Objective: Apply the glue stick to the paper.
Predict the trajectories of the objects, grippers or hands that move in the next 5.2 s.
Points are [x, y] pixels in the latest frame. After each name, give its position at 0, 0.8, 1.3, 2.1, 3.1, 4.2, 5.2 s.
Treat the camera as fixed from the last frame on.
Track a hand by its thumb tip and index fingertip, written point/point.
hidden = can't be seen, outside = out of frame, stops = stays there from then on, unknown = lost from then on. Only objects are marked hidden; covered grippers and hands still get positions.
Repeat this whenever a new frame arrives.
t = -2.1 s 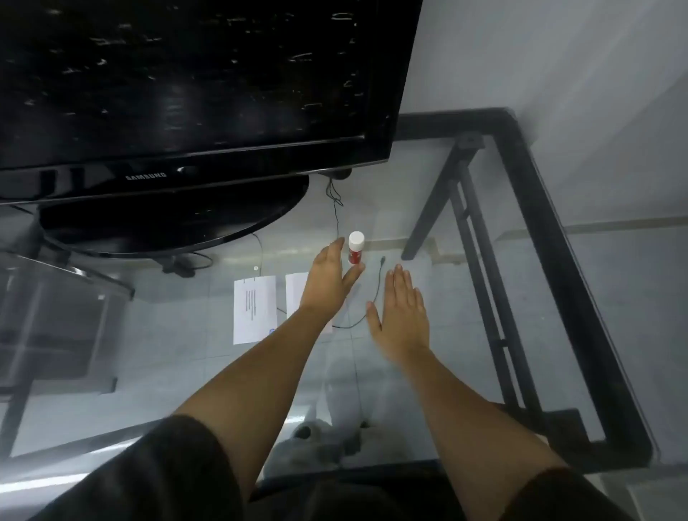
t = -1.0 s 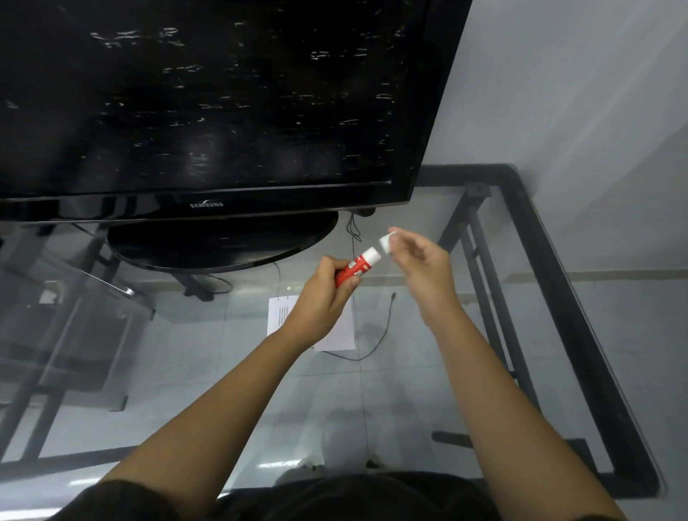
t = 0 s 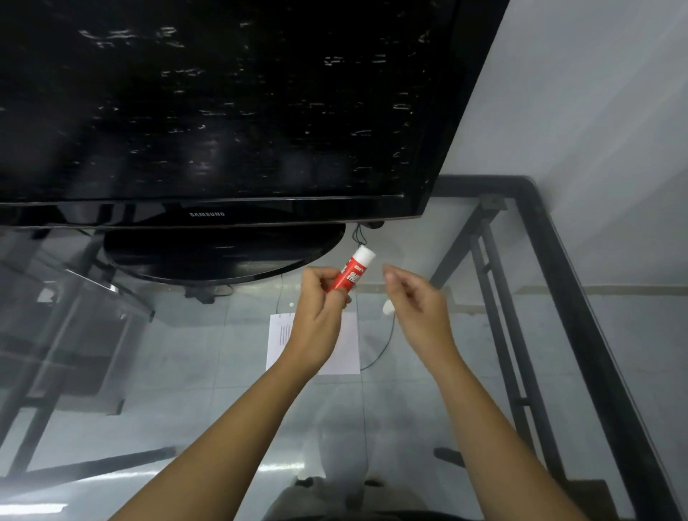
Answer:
red and white glue stick: [350, 273] [362, 277] [360, 277] [362, 266] [279, 302] [328, 380] [335, 325]
left hand: [343, 290]/[342, 278] [352, 302]/[342, 289] [346, 307]/[333, 296] [332, 285]/[335, 275] [268, 320]/[269, 308] [339, 388]/[334, 376] [347, 342]/[335, 336]
right hand: [384, 277]/[380, 264] [377, 263]/[365, 264] [373, 267]/[368, 258] [376, 254]/[372, 244] [344, 359]/[350, 325] [354, 391]/[363, 347] [363, 389]/[369, 345]

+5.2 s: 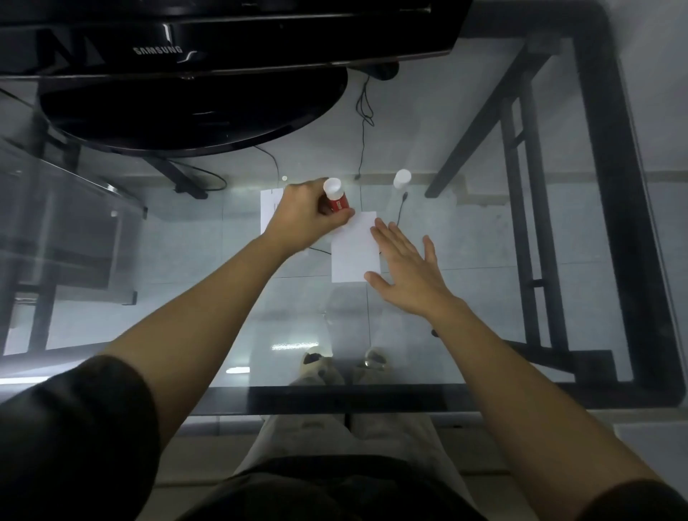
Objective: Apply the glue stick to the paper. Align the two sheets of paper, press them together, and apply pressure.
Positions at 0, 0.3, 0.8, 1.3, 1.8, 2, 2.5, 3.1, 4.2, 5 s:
red and white glue stick: [337, 198] [345, 239] [349, 246] [350, 220] [356, 195] [361, 235] [366, 237] [355, 232] [325, 198] [382, 147]
left hand: [351, 217]/[336, 212] [356, 253]/[341, 247] [360, 257]/[347, 250] [363, 235]/[350, 230] [368, 218]/[353, 214] [371, 247]/[355, 242] [376, 254]/[361, 247] [365, 247]/[350, 240] [335, 203]/[331, 197] [385, 164]/[378, 143]
right hand: [368, 269]/[376, 224] [367, 268]/[376, 224] [367, 269]/[377, 223] [367, 268]/[401, 216] stops

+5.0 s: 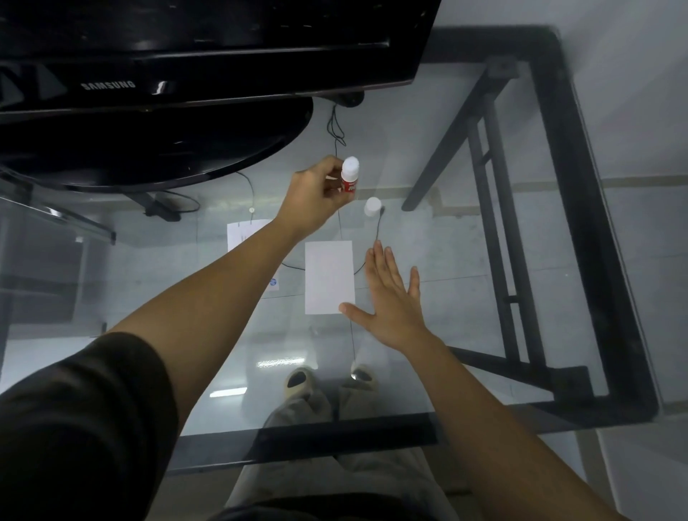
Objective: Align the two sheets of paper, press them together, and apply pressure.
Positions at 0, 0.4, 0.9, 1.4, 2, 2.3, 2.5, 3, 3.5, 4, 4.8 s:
blank white paper sheet: [330, 277] [330, 277] [327, 283] [342, 265] [376, 248] [347, 258] [331, 265] [317, 283] [311, 271] stops
printed white paper sheet: [244, 237] [244, 237] [244, 237] [248, 258] [306, 280] [297, 305] [297, 305] [297, 305] hidden hidden hidden
left hand: [354, 193]/[345, 172] [331, 240]/[322, 215] [325, 258]/[309, 235] [275, 243]/[275, 229] [303, 274]/[304, 260] [305, 240]/[315, 249] [314, 252]/[314, 253] [292, 250]/[287, 240] [287, 238]/[269, 229] stops
right hand: [340, 300]/[372, 245] [340, 302]/[372, 245] [339, 298]/[360, 249] [361, 265]/[369, 252] [387, 262]/[391, 251] [359, 278]/[358, 270] [327, 291]/[335, 272] [337, 247]/[342, 244] [330, 237]/[337, 238] [330, 239]/[337, 239] [322, 279]/[321, 239]

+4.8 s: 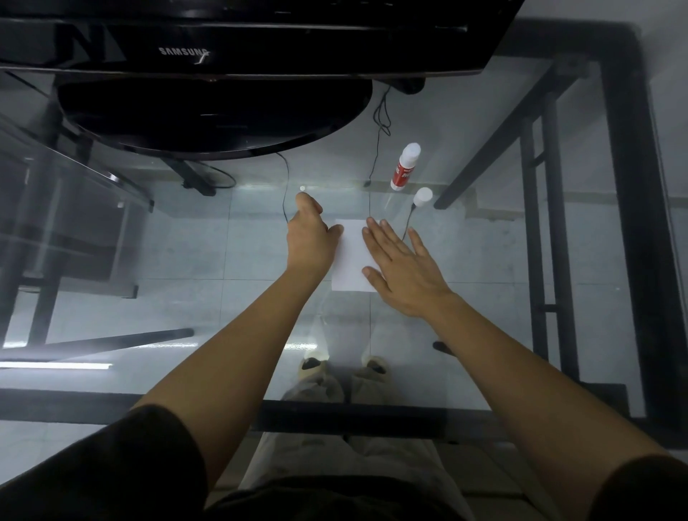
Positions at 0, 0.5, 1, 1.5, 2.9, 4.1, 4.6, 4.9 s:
left hand: [336, 223]/[320, 210] [353, 271]/[347, 223] [343, 288]/[343, 248] [346, 263]/[341, 227] [346, 262]/[340, 225] [348, 267]/[342, 230] [354, 253]/[346, 218] [385, 199]/[373, 162]
right hand: [366, 264]/[370, 224] [364, 265]/[369, 222] [365, 265]/[368, 222] [363, 286]/[369, 245] [375, 265]/[380, 226] [375, 265]/[381, 226] [382, 258]/[391, 219] [404, 268]/[420, 232]

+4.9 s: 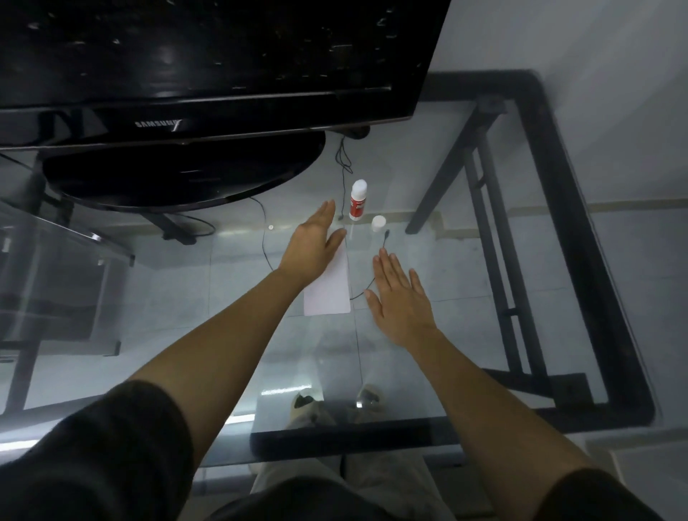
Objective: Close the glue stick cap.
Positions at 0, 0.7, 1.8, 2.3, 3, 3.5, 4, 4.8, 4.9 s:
red and white glue stick: [357, 202] [351, 182] [320, 189] [316, 181] [320, 165] [301, 178] [281, 190] [322, 174] [320, 175]
white glue stick cap: [378, 223] [378, 223] [378, 223] [378, 223] [378, 223] [377, 224] [372, 208] [372, 149] [371, 150]
left hand: [343, 229]/[329, 199] [351, 193]/[346, 180] [266, 197]/[307, 208] [275, 183]/[305, 263] [302, 205]/[288, 180] [301, 217]/[278, 194] [281, 221]/[263, 200] [312, 213]/[301, 166] [312, 211]/[300, 164]
right hand: [368, 288]/[379, 255] [382, 249]/[385, 231] [350, 165]/[330, 147] [358, 148]/[332, 132] [353, 139]/[335, 143] [378, 210]/[386, 187] [378, 206]/[377, 196] [377, 156]/[376, 115] [373, 158]/[376, 115]

